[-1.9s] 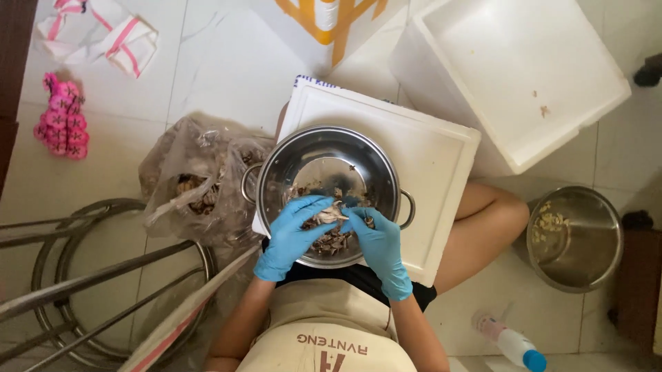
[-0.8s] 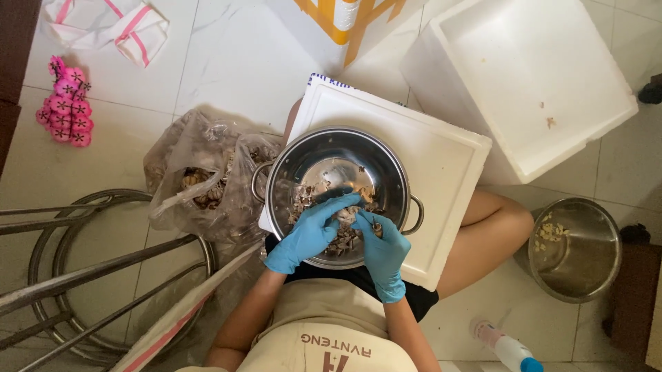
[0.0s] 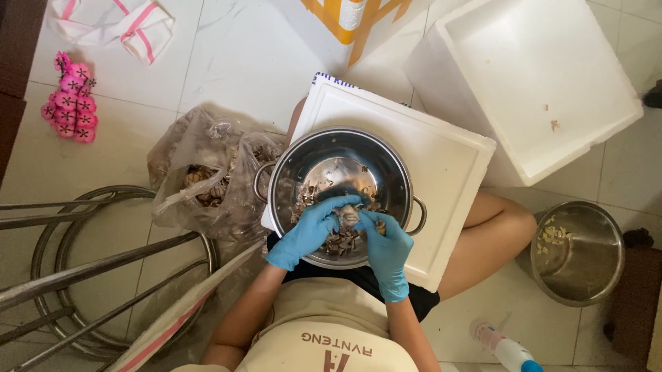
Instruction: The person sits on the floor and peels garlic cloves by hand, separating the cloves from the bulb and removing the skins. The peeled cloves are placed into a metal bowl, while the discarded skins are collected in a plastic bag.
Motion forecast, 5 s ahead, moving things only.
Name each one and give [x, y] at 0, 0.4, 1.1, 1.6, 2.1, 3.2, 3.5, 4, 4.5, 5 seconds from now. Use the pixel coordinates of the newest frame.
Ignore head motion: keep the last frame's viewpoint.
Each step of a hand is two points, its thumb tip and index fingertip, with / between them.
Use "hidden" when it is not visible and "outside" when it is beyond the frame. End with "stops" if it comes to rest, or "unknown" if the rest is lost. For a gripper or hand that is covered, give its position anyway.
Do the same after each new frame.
garlic bulb: [349, 216] [356, 214] [358, 208] [355, 194] stops
small wooden-handled knife: [380, 226] [391, 220] [390, 213] [382, 210] [374, 228] [361, 234] [354, 236] [351, 235] [350, 234] hidden
garlic clove: hidden hidden [338, 203] [336, 197] hidden [345, 218] [348, 222] [350, 220] [347, 218] hidden
left hand: [331, 216]/[353, 197] [342, 213]/[349, 198] [333, 201]/[335, 191] [333, 199]/[328, 187] [353, 233]/[352, 209] [338, 223]/[339, 208] [342, 230]/[341, 221] [345, 230]/[349, 219] [344, 229]/[346, 219] [339, 201]/[337, 198]
right hand: [361, 214]/[368, 216] [369, 210]/[372, 216] [369, 206]/[374, 209] [370, 208]/[373, 196] [357, 231]/[353, 224] [358, 248]/[360, 209] [354, 243]/[358, 209] [350, 241]/[355, 216] [350, 242]/[352, 218] [344, 210]/[344, 192]

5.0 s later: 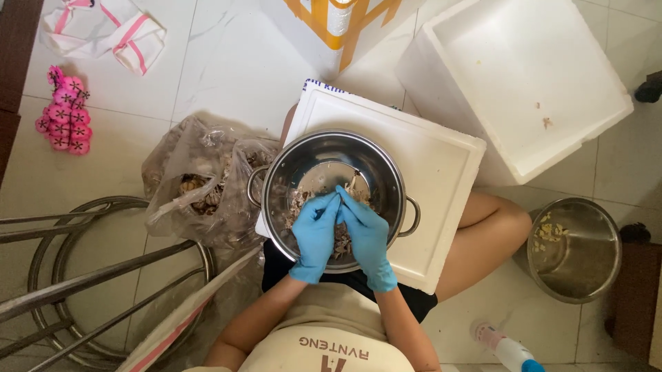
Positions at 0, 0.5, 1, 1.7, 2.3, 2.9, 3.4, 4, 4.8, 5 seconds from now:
left hand: [338, 200]/[336, 197] [343, 191]/[341, 190] [354, 186]/[348, 187] [353, 188]/[350, 184] [356, 193]/[353, 185] [347, 181]/[344, 178] [346, 180]/[346, 183] [347, 180]/[345, 179] stops
right hand: [342, 208]/[342, 191] [341, 199]/[348, 187] [348, 194]/[354, 184] [348, 192]/[355, 183] [352, 194]/[359, 185] [353, 193]/[352, 181] [348, 191]/[355, 179] [350, 192]/[355, 182] [360, 193]/[350, 186] [363, 194]/[354, 188]

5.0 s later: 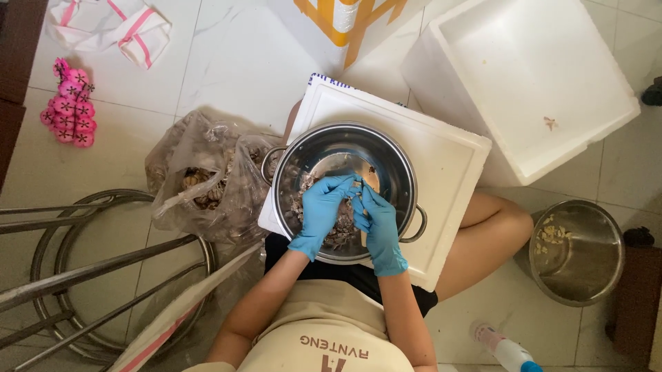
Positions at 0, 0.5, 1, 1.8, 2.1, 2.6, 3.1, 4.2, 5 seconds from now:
left hand: [351, 178]/[350, 175] [350, 185]/[350, 177] [355, 181]/[351, 179] [353, 180]/[354, 179] [352, 181]/[355, 184] [351, 182]/[353, 192] [355, 182]/[356, 197] [361, 186]/[354, 196] [366, 186]/[362, 190]
right hand: [366, 194]/[357, 188] [356, 198]/[357, 180] [357, 198]/[359, 180] [377, 191]/[360, 192] [359, 195]/[356, 181] [369, 197]/[356, 185] [378, 192]/[368, 208] [359, 200]/[360, 188] [372, 197]/[361, 195]

